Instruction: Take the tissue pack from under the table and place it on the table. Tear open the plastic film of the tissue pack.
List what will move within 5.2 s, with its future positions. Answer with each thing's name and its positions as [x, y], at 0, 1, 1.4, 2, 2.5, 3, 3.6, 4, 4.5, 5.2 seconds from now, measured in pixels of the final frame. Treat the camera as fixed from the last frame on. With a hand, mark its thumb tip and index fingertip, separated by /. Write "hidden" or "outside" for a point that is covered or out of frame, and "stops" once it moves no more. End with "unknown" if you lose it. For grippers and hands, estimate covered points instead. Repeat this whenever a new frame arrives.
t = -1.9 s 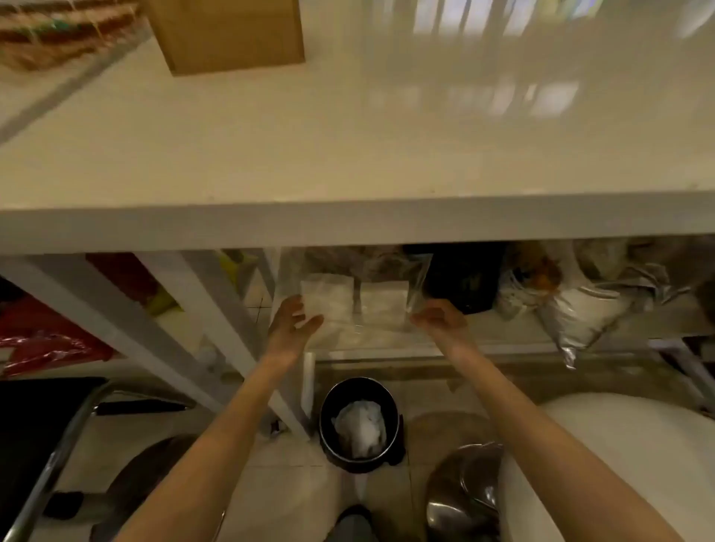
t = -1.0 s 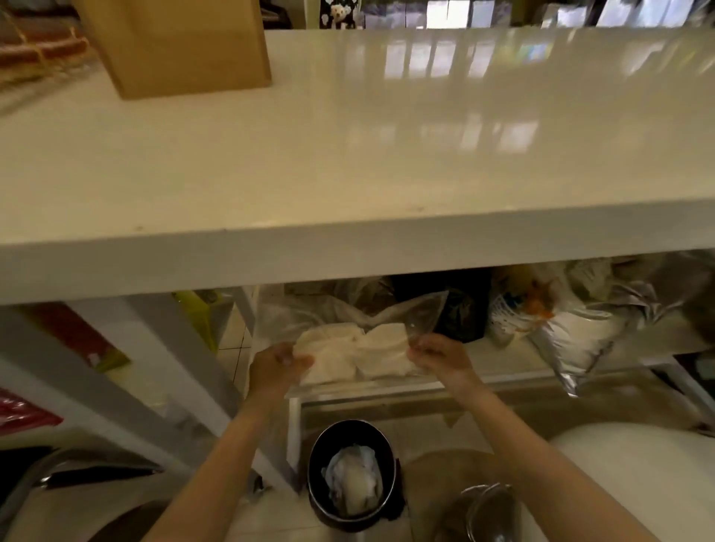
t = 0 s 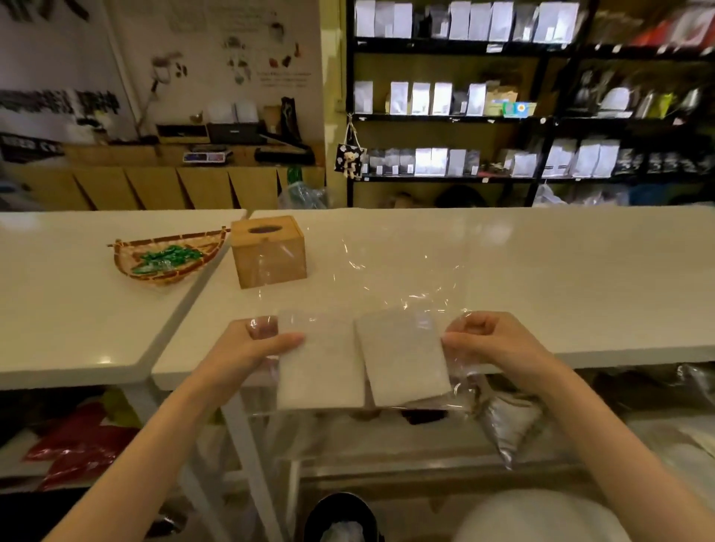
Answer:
clear plastic bag: [360, 341] [367, 272] [369, 277] [372, 277] [375, 271] [378, 275] [379, 283] [381, 279] [385, 276] [372, 281]
white tissue stack: [321, 361] [348, 279] [353, 281] [358, 285] [361, 288] [355, 286] [356, 292] [354, 292] [356, 294] [353, 284]
white tissue stack: [403, 358] [395, 268] [401, 271] [404, 279] [404, 269] [408, 276] [407, 266] [410, 260] [405, 262] [387, 229]
left hand: [307, 336]/[307, 326] [328, 273]/[322, 273] [330, 254]/[310, 282] [364, 271]/[360, 251] [367, 259]/[369, 250] [420, 252]/[428, 253] [418, 223]/[427, 248] [410, 222]/[422, 257] [409, 221]/[421, 251] [347, 214]/[361, 237]
right hand: [441, 340]/[441, 340] [418, 260]/[423, 266] [423, 254]/[440, 249] [385, 274]/[388, 256] [437, 246]/[433, 239] [434, 265]/[435, 264] [424, 258]/[425, 254] [422, 246]/[424, 241] [436, 259]/[434, 246] [364, 252]/[374, 255]

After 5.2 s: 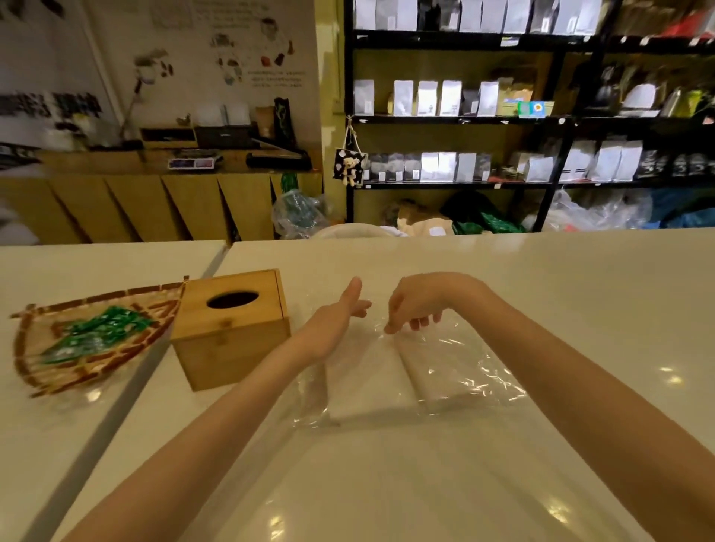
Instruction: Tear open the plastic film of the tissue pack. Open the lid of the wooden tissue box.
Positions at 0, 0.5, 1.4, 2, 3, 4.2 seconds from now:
clear plastic bag: [397, 380] [401, 382] [418, 377] [432, 419] [395, 367] [395, 367]
white tissue stack: [366, 378] [373, 382] [373, 375] [380, 371] [354, 323] [354, 323]
white tissue stack: [445, 367] [445, 367] [445, 367] [459, 364] [425, 305] [425, 305]
wooden tissue box with hinged lid: [231, 327] [231, 327] [231, 327] [231, 327] [231, 327] [247, 350]
left hand: [356, 278]/[376, 301] [349, 273]/[380, 324] [412, 346]/[412, 322] [423, 404]/[421, 343] [312, 325]/[309, 288] [242, 369]/[239, 331]
right hand: [382, 330]/[395, 329] [366, 323]/[367, 323] [439, 430]/[402, 399] [455, 409]/[440, 363] [332, 327]/[322, 272] [245, 362]/[253, 317]

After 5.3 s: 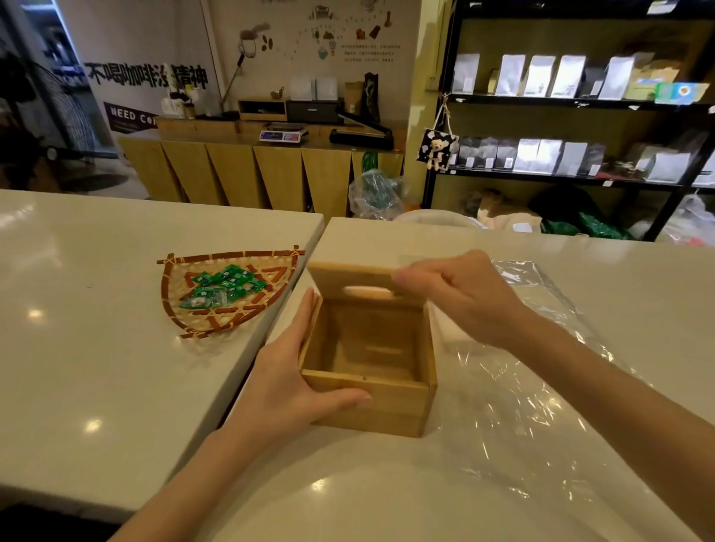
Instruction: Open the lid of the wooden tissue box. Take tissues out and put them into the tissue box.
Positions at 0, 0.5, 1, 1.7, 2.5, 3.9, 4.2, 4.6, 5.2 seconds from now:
clear plastic bag: [520, 374] [520, 374] [520, 374] [567, 396] [591, 406] [568, 413] [566, 416] [567, 409] [560, 405]
white tissue stack: [458, 330] [458, 330] [458, 330] [458, 330] [506, 340] [618, 535] [598, 522] [612, 529] outside
left hand: [377, 401]/[325, 275] [375, 403]/[330, 285] [553, 438]/[535, 354] [612, 509]/[556, 419] [614, 451]/[610, 437] [505, 359]/[489, 336] [515, 371]/[506, 355] [506, 378]/[504, 364] [524, 377]/[514, 360]
right hand: [392, 269]/[393, 296] [405, 207]/[383, 237] [538, 359]/[527, 345] [636, 497]/[603, 422] [563, 408]/[530, 339] outside/[648, 539] [647, 527]/outside [646, 539]/outside outside

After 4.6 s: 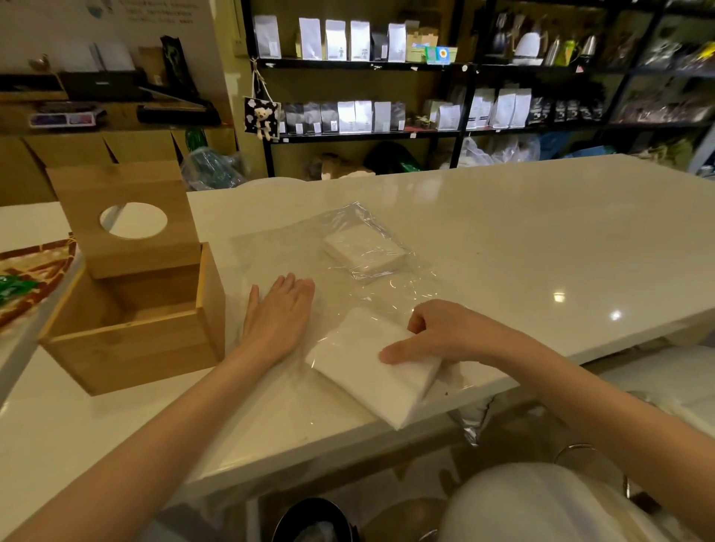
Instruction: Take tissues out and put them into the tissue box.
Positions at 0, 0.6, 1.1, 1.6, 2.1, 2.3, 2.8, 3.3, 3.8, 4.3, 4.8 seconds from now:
white tissue stack: [375, 365] [419, 351] [395, 234] [239, 241] [155, 263] [158, 271] [167, 288] [175, 303] [178, 312] [186, 309] [180, 307]
left hand: [297, 292]/[303, 284] [310, 286]/[311, 279] [317, 270]/[329, 264] [158, 187]/[180, 196] [81, 229]/[85, 211] [87, 239]/[86, 216] [92, 251]/[90, 258] [112, 283]/[101, 287] [120, 300]/[92, 298] [119, 294]/[111, 292] [140, 295]/[159, 297]
right hand: [377, 356]/[415, 346] [418, 338]/[418, 333] [415, 223]/[370, 207] [217, 208]/[203, 199] [159, 236]/[171, 239] [160, 238]/[173, 225] [172, 242]/[191, 250] [174, 255]/[194, 255] [188, 274]/[195, 271] [200, 264]/[201, 263] [180, 282]/[169, 284]

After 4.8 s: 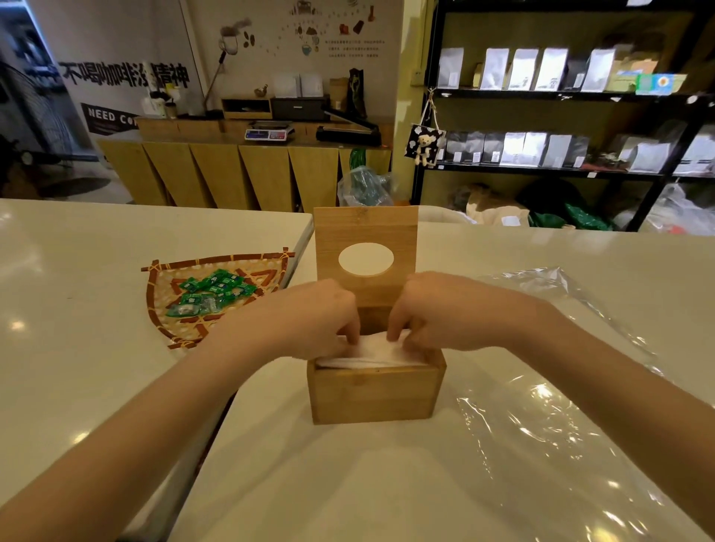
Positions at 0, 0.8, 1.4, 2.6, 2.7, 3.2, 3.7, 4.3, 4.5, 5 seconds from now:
clear plastic bag: [553, 386] [553, 386] [553, 386] [565, 402] [571, 406] [547, 384] [539, 387] [530, 392] [535, 394] [539, 410]
white tissue stack: [579, 330] [579, 330] [579, 330] [579, 330] [579, 330] [579, 330] [589, 362] [676, 536] [665, 537] outside
left hand: [358, 344]/[367, 345] [358, 360]/[363, 353] [375, 355]/[378, 350] [608, 459]/[602, 469] [649, 449]/[623, 462] [557, 303]/[549, 286] [545, 298]/[533, 296] [528, 317]/[529, 299] [532, 323]/[536, 305] [559, 343]/[546, 319]
right hand: [396, 340]/[378, 335] [408, 357]/[383, 336] [399, 355]/[378, 331] outside/[668, 509] [674, 506]/[623, 451] [567, 357]/[583, 322] [589, 402]/[577, 363] outside/[676, 536] outside outside

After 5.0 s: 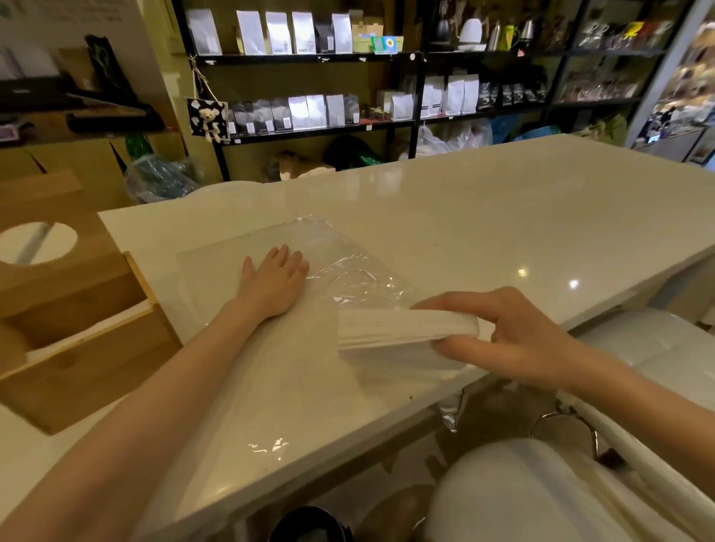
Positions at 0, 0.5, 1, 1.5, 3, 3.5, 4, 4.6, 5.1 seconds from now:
clear plastic bag: [313, 324] [315, 308] stops
white tissue stack: [404, 327] [329, 204] [114, 228] [45, 279] [78, 321] [77, 319] [95, 322] [73, 321] [73, 321]
wooden tissue box with hinged lid: [76, 335] [76, 335] [76, 335] [76, 335] [76, 335] [76, 335] [76, 335] [64, 325] [13, 333]
left hand: [303, 265]/[298, 250] [239, 171]/[303, 206] [89, 226]/[94, 211] outside [22, 313]/[14, 308] [51, 353]/[47, 310] [51, 373]/[48, 340] outside outside
right hand: [435, 338]/[398, 315] [360, 184]/[352, 179] [157, 184]/[151, 189] [96, 241]/[108, 241] [101, 278]/[118, 267] [134, 316]/[135, 290] [145, 317]/[149, 290] [54, 179]/[58, 177] [87, 254]/[60, 234]

